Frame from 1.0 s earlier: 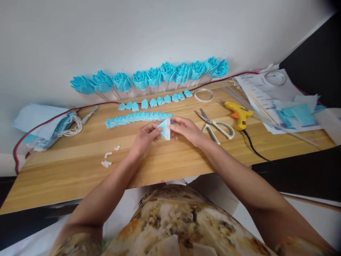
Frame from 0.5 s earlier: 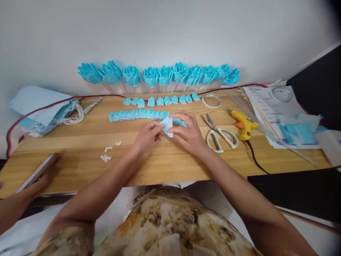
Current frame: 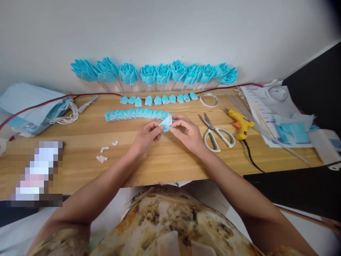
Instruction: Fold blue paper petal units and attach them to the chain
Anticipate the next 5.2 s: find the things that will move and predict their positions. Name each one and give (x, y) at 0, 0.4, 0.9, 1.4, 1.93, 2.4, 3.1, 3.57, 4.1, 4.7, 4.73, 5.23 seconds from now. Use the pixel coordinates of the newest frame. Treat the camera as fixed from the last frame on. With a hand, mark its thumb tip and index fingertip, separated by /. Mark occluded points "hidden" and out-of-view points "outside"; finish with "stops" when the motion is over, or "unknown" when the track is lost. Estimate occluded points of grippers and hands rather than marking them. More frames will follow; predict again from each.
blue and white paper petal piece: (167, 123) (167, 123) (165, 123) (166, 123) (165, 127) (168, 123) (169, 125) (168, 125) (169, 125) (175, 132) (176, 131) (180, 141)
left hand: (166, 125)/(162, 131) (166, 126)/(161, 132) (163, 123)/(158, 129) (165, 124)/(160, 131) (167, 126)/(162, 131) (166, 126)/(163, 130) (168, 128)/(167, 129) (171, 131)/(167, 131) (166, 126)/(164, 124) (157, 122)/(157, 114) (157, 121)/(158, 113) (201, 98)/(206, 98)
right hand: (170, 129)/(170, 130) (170, 128)/(173, 129) (176, 130)/(168, 123) (169, 132)/(166, 134) (168, 129)/(172, 129) (169, 129)/(170, 115) (170, 129)/(167, 119) (168, 131)/(166, 121) (169, 130)/(167, 120) (180, 139)/(173, 125) (182, 139)/(174, 124) (181, 145)/(176, 135)

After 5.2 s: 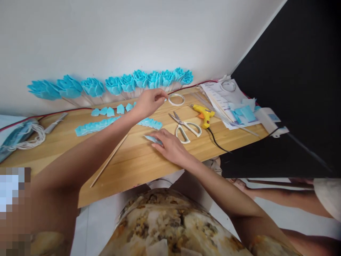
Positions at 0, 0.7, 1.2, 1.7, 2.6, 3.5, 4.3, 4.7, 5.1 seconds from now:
blue and white paper petal piece: (153, 140) (147, 145) stops
white tape roll: (176, 100) (185, 88) (147, 101) (123, 115) (138, 124) (96, 129) (128, 184) (124, 187) (124, 186)
white-handled scissors: (183, 125) (183, 125) (181, 125) (189, 123) (158, 150) (182, 126) (175, 127) stops
left hand: (162, 99)/(167, 99) (178, 95)/(181, 94) (142, 99)/(139, 107) (113, 120)/(120, 126) (135, 138)/(139, 136) (85, 149)/(98, 145) (106, 205)/(122, 194) (99, 209)/(121, 200) (103, 208)/(120, 198)
right hand: (153, 143)/(148, 136) (157, 146)/(152, 146) (184, 128)/(183, 122) (180, 131)/(180, 118) (159, 161)/(146, 154) (180, 132)/(180, 120) (90, 120)/(80, 124) (96, 119)/(86, 124) (101, 119)/(93, 124)

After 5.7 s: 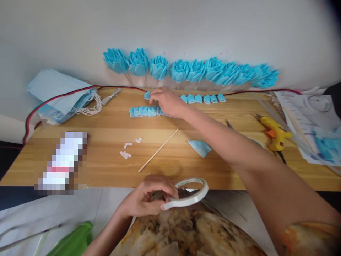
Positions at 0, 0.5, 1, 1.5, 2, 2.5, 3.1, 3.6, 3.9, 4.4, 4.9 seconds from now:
white tape roll: (189, 193) (188, 194) (187, 193) (187, 193) (188, 192) (187, 191) (206, 198) (210, 190) stops
left hand: (169, 210)/(179, 201) (169, 209)/(178, 201) (170, 208)/(178, 200) (171, 207)/(176, 203) (170, 207)/(176, 200) (172, 207)/(178, 200) (188, 214)/(194, 205) (199, 202)/(198, 195) (199, 202)/(201, 196) stops
right hand: (161, 103)/(149, 106) (166, 103)/(154, 105) (171, 104)/(159, 104) (175, 106)/(163, 106) (184, 104)/(170, 105) (188, 109)/(176, 111) (198, 108)/(185, 107) (204, 112)/(191, 112) (208, 112)/(194, 111) (214, 116)/(199, 116) (218, 121)/(204, 121)

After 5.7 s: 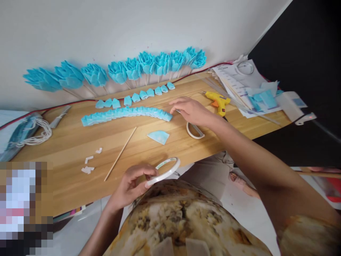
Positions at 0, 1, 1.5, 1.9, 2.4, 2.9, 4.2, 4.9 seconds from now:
white tape roll: (165, 171) (138, 137) (144, 137) (145, 136) (161, 145) (161, 143) (156, 139) (190, 99)
white-handled scissors: (193, 124) (191, 120) (188, 166) (181, 172) (171, 168) (171, 163) (186, 163) (220, 141)
left hand: (151, 185)/(157, 178) (137, 155)/(142, 148) (143, 154)/(148, 147) (143, 153)/(148, 147) (157, 164)/(160, 157) (159, 167)/(162, 159) (149, 149)/(152, 156) (186, 106)/(188, 107)
right hand: (181, 111)/(170, 115) (193, 128)/(192, 119) (193, 167)/(174, 163) (192, 181)/(168, 175) (182, 179)/(157, 174) (185, 170)/(160, 171) (198, 174)/(178, 170) (223, 140)/(213, 143)

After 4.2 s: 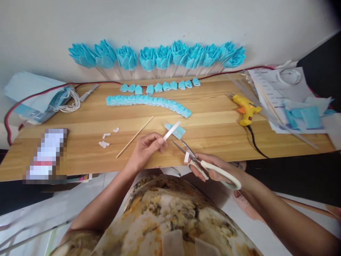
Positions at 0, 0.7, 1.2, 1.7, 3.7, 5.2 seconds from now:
blue and white paper petal piece: (176, 132) (176, 132) (176, 132) (179, 131) (164, 124) (172, 116)
white tape roll: (172, 131) (215, 99) (210, 100) stops
white-handled scissors: (198, 161) (240, 148) (222, 139) (215, 129) (206, 120) (206, 120)
left hand: (164, 138)/(164, 146) (209, 105)/(210, 107) (184, 105)/(186, 105) (175, 128)/(176, 131) (166, 118)/(164, 123) (168, 121)/(165, 102)
right hand: (210, 174)/(187, 166) (245, 148)/(231, 149) (233, 137)/(216, 143) (221, 126)/(216, 128) (188, 123)/(186, 110) (179, 119)/(179, 108)

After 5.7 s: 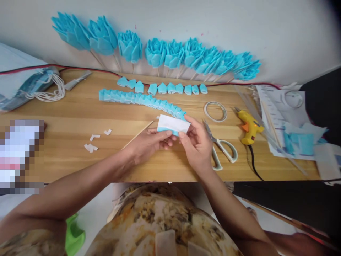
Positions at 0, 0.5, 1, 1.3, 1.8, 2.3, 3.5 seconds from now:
blue and white paper petal piece: (173, 125) (171, 127) (169, 127) (172, 128) (174, 123) (174, 121) (176, 139)
left hand: (176, 133)/(175, 137) (172, 133)/(167, 139) (173, 135)/(168, 143) (174, 136)/(167, 144) (175, 135)/(170, 139) (171, 129)/(168, 132) (175, 138)/(164, 148)
right hand: (181, 133)/(184, 117) (184, 137)/(174, 135) (178, 134)/(177, 135) (177, 133)/(177, 124) (178, 131)/(178, 113) (174, 131)/(176, 113) (178, 135)/(175, 134)

